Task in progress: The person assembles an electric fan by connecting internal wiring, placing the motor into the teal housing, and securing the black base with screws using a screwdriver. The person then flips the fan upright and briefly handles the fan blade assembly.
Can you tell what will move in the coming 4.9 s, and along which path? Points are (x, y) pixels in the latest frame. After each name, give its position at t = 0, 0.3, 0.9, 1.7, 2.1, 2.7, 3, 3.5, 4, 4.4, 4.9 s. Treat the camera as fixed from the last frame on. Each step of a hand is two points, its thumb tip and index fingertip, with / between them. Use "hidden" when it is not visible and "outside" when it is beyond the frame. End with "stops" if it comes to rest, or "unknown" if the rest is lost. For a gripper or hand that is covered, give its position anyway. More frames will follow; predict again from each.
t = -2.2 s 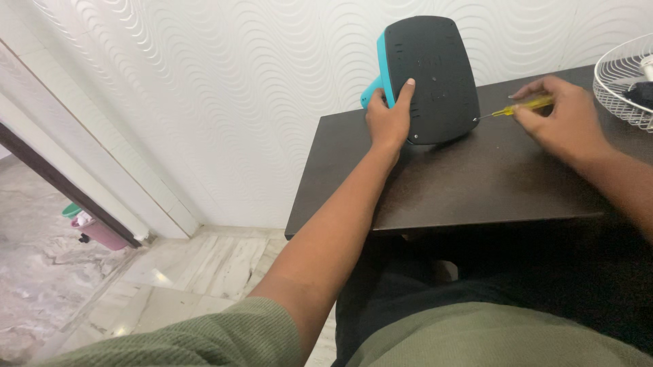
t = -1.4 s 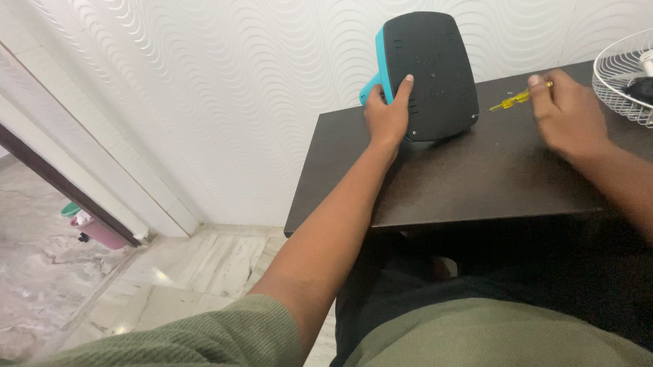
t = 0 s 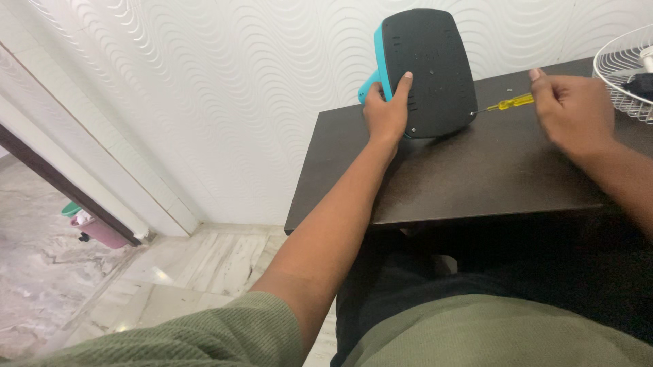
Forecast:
yellow screwdriver: (514, 102) (514, 100) (513, 104) (507, 107) (508, 109) (512, 108) (512, 110) (511, 111) (514, 106) (508, 113) (505, 112)
left hand: (409, 76)/(398, 91) (408, 76)/(398, 90) (408, 76)/(397, 91) (406, 77)/(396, 93) (407, 77)/(398, 92) (409, 76)/(406, 87) (426, 91)/(417, 87) (420, 90)/(415, 88) (420, 90)/(414, 87) (418, 92)/(416, 88) (413, 92)/(414, 90)
right hand: (536, 82)/(541, 117) (532, 97)/(529, 86) (522, 97)/(535, 107) (507, 102)/(525, 105) (510, 117)/(517, 107) (502, 120)/(516, 108) (506, 118)/(516, 108) (496, 115)/(508, 107) (505, 116)/(514, 107) (498, 124)/(498, 116) (491, 116)/(501, 111)

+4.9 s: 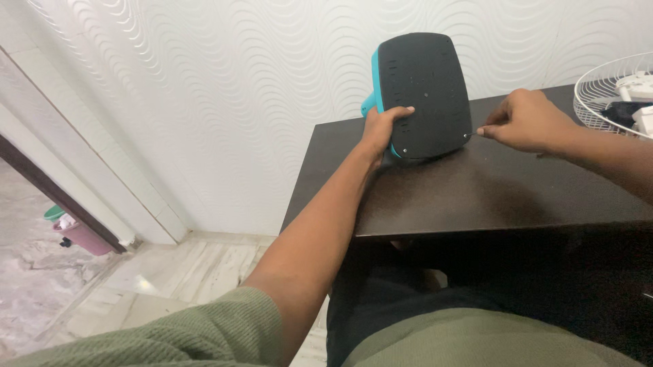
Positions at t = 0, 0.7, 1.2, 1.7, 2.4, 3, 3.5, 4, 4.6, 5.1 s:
teal fan stand with black base plate: (422, 96) (412, 96) (413, 96) (410, 94) (415, 95) (415, 96) (413, 98) (408, 97) stops
yellow screwdriver: (496, 131) (500, 153) stops
small metal screw: hidden hidden hidden (497, 92) (494, 111) (490, 112) (504, 102) hidden hidden hidden
left hand: (408, 108)/(409, 106) (396, 109)/(384, 110) (397, 111)/(382, 112) (396, 109)/(389, 109) (401, 109)/(389, 108) (397, 101)/(386, 104) (378, 87)/(366, 91) (394, 86)/(366, 54) (601, 162)/(601, 139) (626, 174)/(611, 147)
right hand: (482, 133)/(492, 129) (531, 128)/(541, 120) (580, 130)/(578, 119) (507, 92)/(502, 98) (496, 110)/(498, 114) (496, 114)/(485, 109) (508, 103)/(500, 101) (603, 123)/(619, 121) outside outside

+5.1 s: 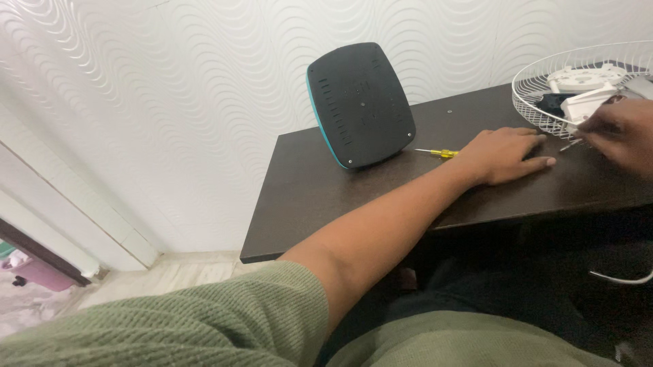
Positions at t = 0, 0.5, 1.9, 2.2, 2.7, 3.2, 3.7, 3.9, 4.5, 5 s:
small metal screw: hidden hidden hidden hidden hidden hidden hidden (480, 104) (448, 123) (456, 126)
left hand: (552, 164)/(539, 141) (557, 163)/(552, 131) (493, 160)/(497, 157) (491, 150)/(498, 148) (495, 157)/(499, 145) (497, 156)/(499, 144) (495, 161)/(497, 147) (490, 138)/(488, 131) (451, 122)/(442, 98) (444, 108)/(436, 96)
right hand: (579, 137)/(583, 134) (576, 134)/(579, 131) (543, 99)/(539, 92) (506, 122)/(500, 119) (506, 116)/(491, 103) (489, 115)/(476, 109) (479, 120)/(472, 109) (484, 104)/(475, 98) (456, 131)/(452, 119) (459, 131)/(461, 128)

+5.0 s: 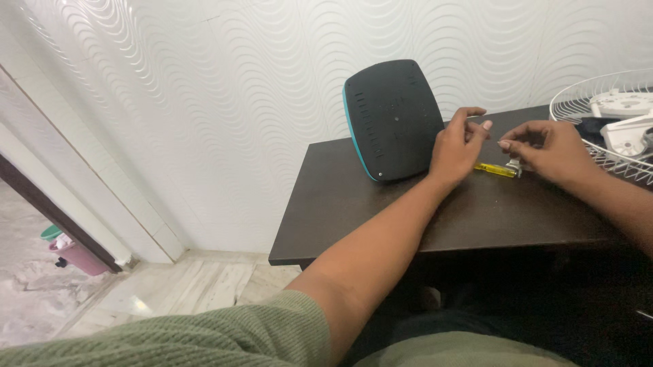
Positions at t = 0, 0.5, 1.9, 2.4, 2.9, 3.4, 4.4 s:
teal fan stand with black base plate: (394, 120) (394, 120) (375, 140) (380, 138) (396, 115) (408, 105) (400, 99)
yellow screwdriver: (489, 167) (489, 167) (489, 167) (484, 153) (469, 143) (470, 163) hidden
small metal screw: (500, 143) (498, 153) hidden (463, 148) (439, 151) (447, 143) (444, 147)
left hand: (491, 124)/(483, 111) (404, 129)/(384, 95) (344, 115)/(323, 105) (365, 161)/(348, 149) (361, 116)/(356, 132) (422, 147)/(404, 140) (424, 140)/(413, 135)
right hand: (503, 149)/(505, 145) (499, 158)/(506, 155) (496, 159)/(501, 154) (468, 155)/(472, 153) (441, 151)/(445, 155) (449, 141)/(452, 146) (446, 152)/(446, 142)

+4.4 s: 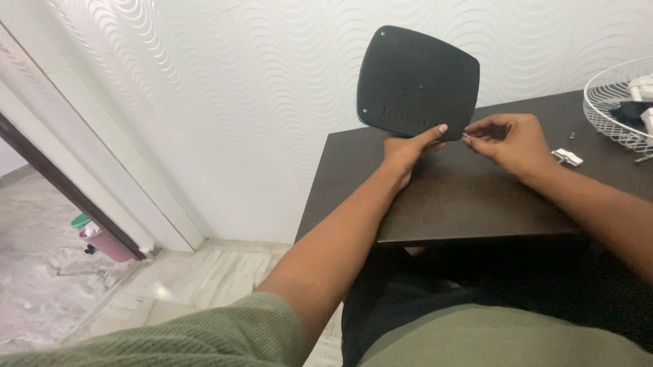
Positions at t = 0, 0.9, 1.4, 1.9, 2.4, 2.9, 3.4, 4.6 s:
teal fan stand with black base plate: (419, 86) (427, 85) (430, 84) (429, 83) (428, 84) (400, 86) (407, 89) (407, 90)
yellow screwdriver: hidden hidden (495, 142) (495, 142) (490, 140) (482, 132) (477, 129) (473, 139)
small metal screw: (464, 135) (466, 140) (464, 141) (465, 140) (464, 141) (439, 135) (441, 142) (440, 144)
left hand: (444, 127)/(432, 123) (454, 137)/(439, 124) (455, 139)/(440, 126) (454, 137)/(437, 125) (454, 137)/(432, 125) (431, 131)/(406, 123) (432, 136)/(397, 123) (432, 138)/(398, 121)
right hand: (466, 140)/(467, 130) (471, 144)/(472, 136) (468, 144)/(476, 141) (470, 144)/(472, 138) (465, 144)/(474, 135) (487, 140)/(496, 134) (488, 129)/(485, 123) (479, 128)/(489, 132)

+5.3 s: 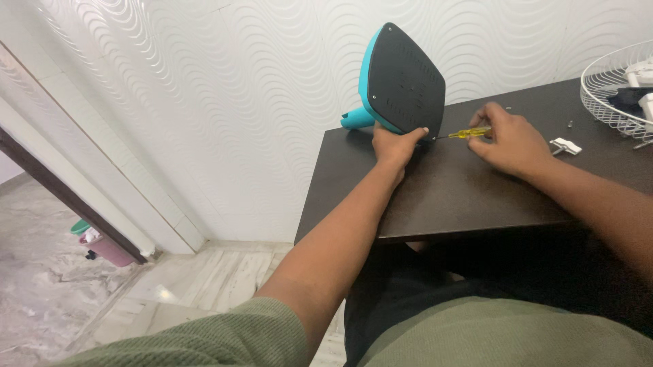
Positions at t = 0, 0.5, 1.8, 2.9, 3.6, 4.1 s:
right hand: (469, 142)/(479, 125) (470, 141)/(479, 127) (463, 143)/(477, 128) (463, 144)/(475, 136) (460, 138)/(475, 138) (459, 147)/(465, 138)

